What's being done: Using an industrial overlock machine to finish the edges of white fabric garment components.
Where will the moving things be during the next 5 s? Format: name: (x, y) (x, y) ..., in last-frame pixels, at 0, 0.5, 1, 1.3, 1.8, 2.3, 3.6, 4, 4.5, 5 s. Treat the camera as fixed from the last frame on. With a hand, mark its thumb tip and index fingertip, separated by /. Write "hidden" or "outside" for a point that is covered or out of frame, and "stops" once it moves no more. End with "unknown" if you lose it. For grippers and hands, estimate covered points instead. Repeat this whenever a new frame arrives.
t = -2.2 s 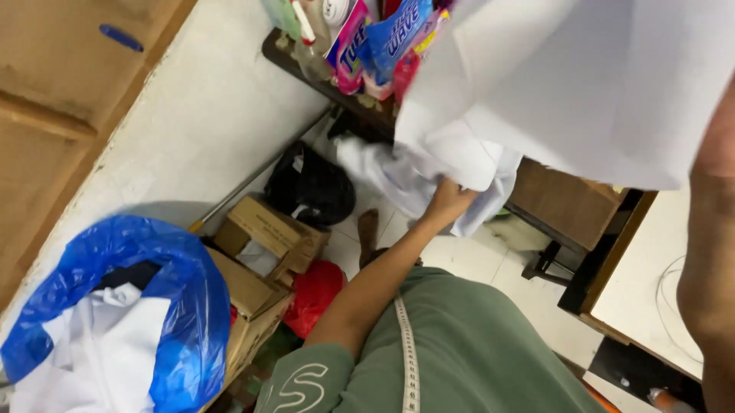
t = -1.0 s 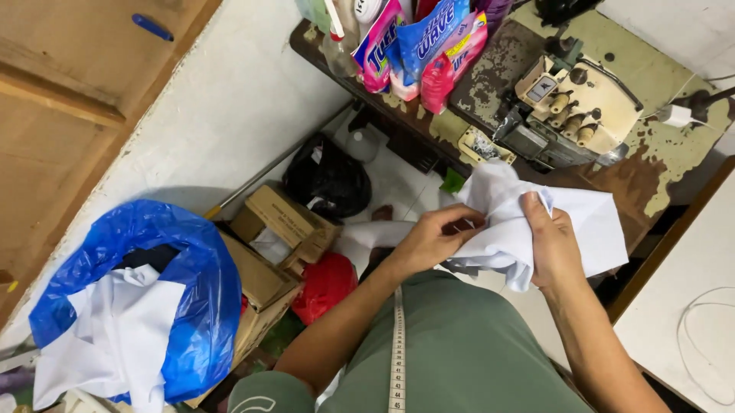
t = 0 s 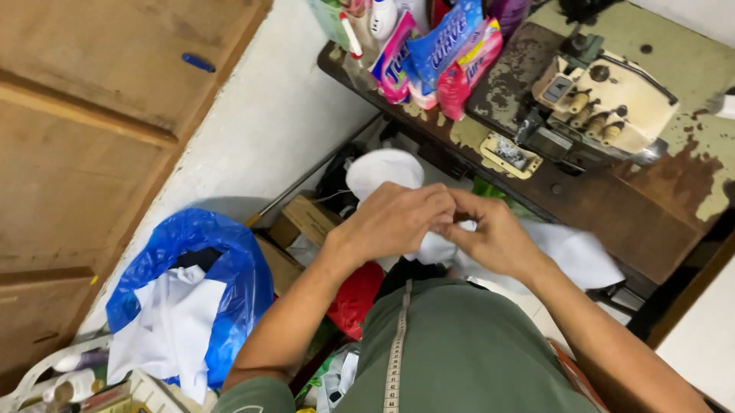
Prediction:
white fabric garment piece: (459, 235) (411, 180) (440, 117) (471, 122) (488, 127) (492, 125) (489, 128) (491, 127) (488, 137) (479, 134)
left hand: (442, 208)/(452, 212) (401, 143)/(402, 141) (426, 101)/(432, 101) (514, 106)/(514, 99) (519, 102)/(508, 105) (520, 97)/(510, 101) (521, 96)/(512, 98) (504, 109)/(497, 101) (484, 161)/(479, 126) (504, 123)/(487, 130)
right hand: (437, 231)/(429, 208) (423, 164)/(425, 160) (454, 101)/(452, 101) (504, 134)/(498, 134) (515, 129)/(505, 138) (519, 123)/(503, 138) (514, 135)/(506, 144) (509, 137)/(505, 141) (488, 156)/(489, 154) (488, 132)/(485, 145)

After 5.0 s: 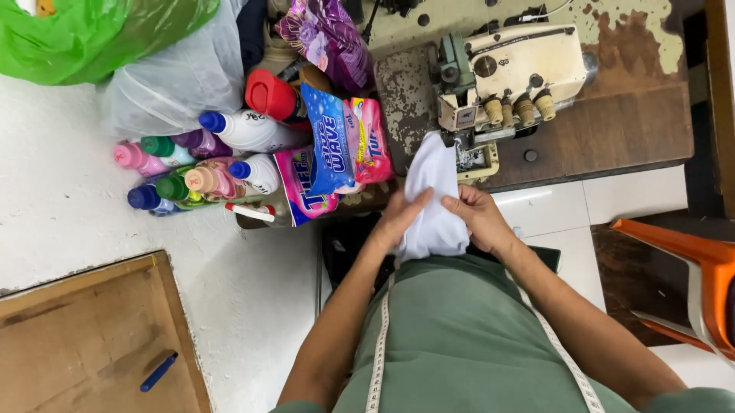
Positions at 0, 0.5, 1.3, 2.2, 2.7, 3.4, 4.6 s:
white fabric garment piece: (432, 201) (433, 197) (432, 187) (434, 179) (429, 175) (424, 173) (419, 167)
left hand: (447, 185)/(431, 182) (460, 209)/(431, 203) (449, 191)/(433, 197) (449, 176)/(435, 184) (423, 210)/(418, 202) (418, 177)/(408, 171) (425, 192)/(409, 181)
right hand: (437, 193)/(445, 203) (446, 188)/(445, 195) (454, 183)/(451, 186) (456, 171)/(455, 174) (464, 180)/(463, 183) (457, 178)/(454, 185) (452, 185)/(447, 192)

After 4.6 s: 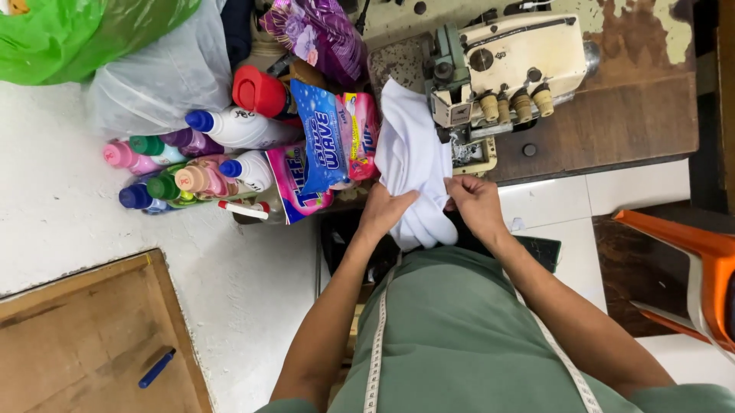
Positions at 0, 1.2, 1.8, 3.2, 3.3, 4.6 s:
white fabric garment piece: (413, 164) (406, 171) (409, 165) (404, 155) stops
left hand: (418, 190)/(403, 178) (404, 188)/(390, 189) (398, 180)/(397, 171) (421, 180)/(402, 168) (423, 179)/(402, 168) (417, 181)/(396, 165)
right hand: (447, 182)/(442, 189) (456, 190)/(451, 188) (451, 190)/(453, 200) (447, 158)/(445, 178) (447, 156)/(445, 175) (441, 170)/(436, 174)

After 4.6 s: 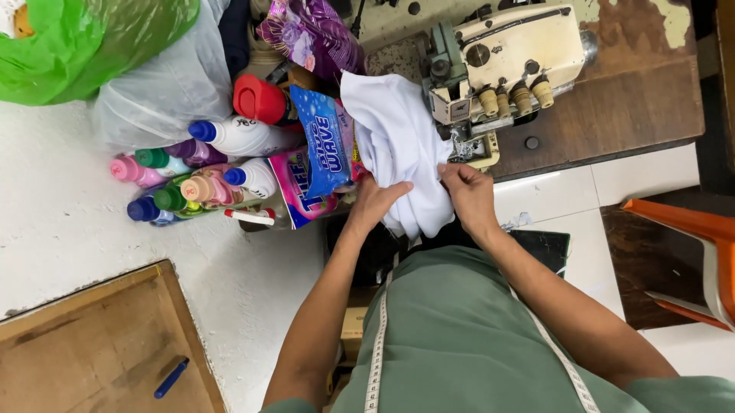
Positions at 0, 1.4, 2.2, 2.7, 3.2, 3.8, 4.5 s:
left hand: (418, 178)/(397, 164) (414, 185)/(402, 177) (405, 176)/(382, 170) (425, 167)/(393, 154) (404, 166)/(380, 151) (407, 166)/(382, 155) (451, 177)/(411, 177)

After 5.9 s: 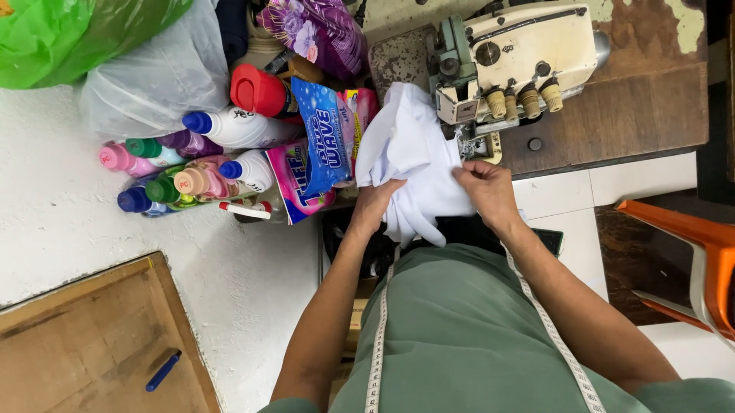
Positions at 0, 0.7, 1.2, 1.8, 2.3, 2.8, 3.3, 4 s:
white fabric garment piece: (411, 161) (411, 171) (414, 170) (418, 151) (412, 138) (420, 128) (421, 112) (416, 103)
left hand: (417, 164)/(381, 163) (422, 206)/(398, 188) (418, 192)/(389, 187) (429, 180)/(408, 157) (439, 148)/(401, 141) (422, 151)/(409, 146) (414, 115)/(403, 121) (404, 91)/(398, 95)
right hand: (455, 171)/(455, 171) (459, 178)/(455, 181) (458, 177)/(455, 180) (458, 165)/(454, 167) (459, 164)/(458, 166) (457, 164)/(455, 167) (454, 154)/(453, 167) (452, 142)/(455, 166)

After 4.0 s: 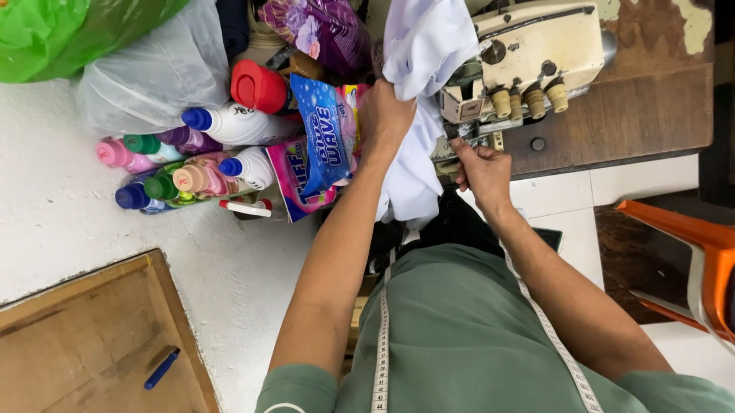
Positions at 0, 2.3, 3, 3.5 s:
white fabric garment piece: (419, 103) (513, 237) (684, 288) (614, 299)
white charging cable with adapter: hidden outside outside (699, 14)
left hand: (407, 91)/(401, 95) (541, 250)/(516, 234) (717, 296)/(653, 267) (643, 307)/(590, 279)
right hand: (455, 143)/(457, 167) outside outside (685, 69)/(677, 68)

